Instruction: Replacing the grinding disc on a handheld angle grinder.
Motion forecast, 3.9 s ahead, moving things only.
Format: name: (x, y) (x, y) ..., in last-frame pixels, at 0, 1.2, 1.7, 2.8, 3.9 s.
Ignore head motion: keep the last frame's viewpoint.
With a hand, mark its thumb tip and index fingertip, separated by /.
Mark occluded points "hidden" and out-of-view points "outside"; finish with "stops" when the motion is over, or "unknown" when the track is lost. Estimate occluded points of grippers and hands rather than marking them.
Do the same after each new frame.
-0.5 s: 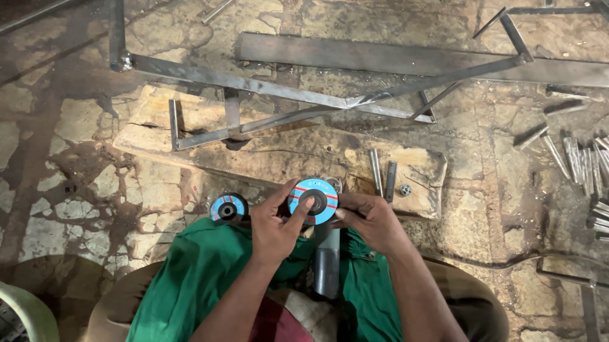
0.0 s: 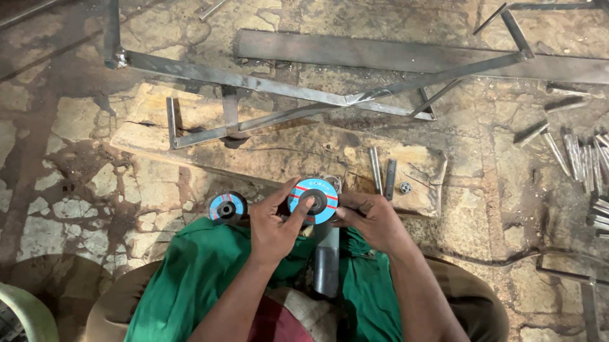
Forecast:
left hand: (310, 200)/(299, 178) (310, 199)/(299, 178) (311, 198)/(301, 177) (299, 196)/(301, 182) (311, 222)/(277, 176)
right hand: (338, 210)/(330, 202) (339, 208)/(329, 201) (339, 208)/(329, 201) (330, 206)/(330, 196) (327, 195)/(327, 199)

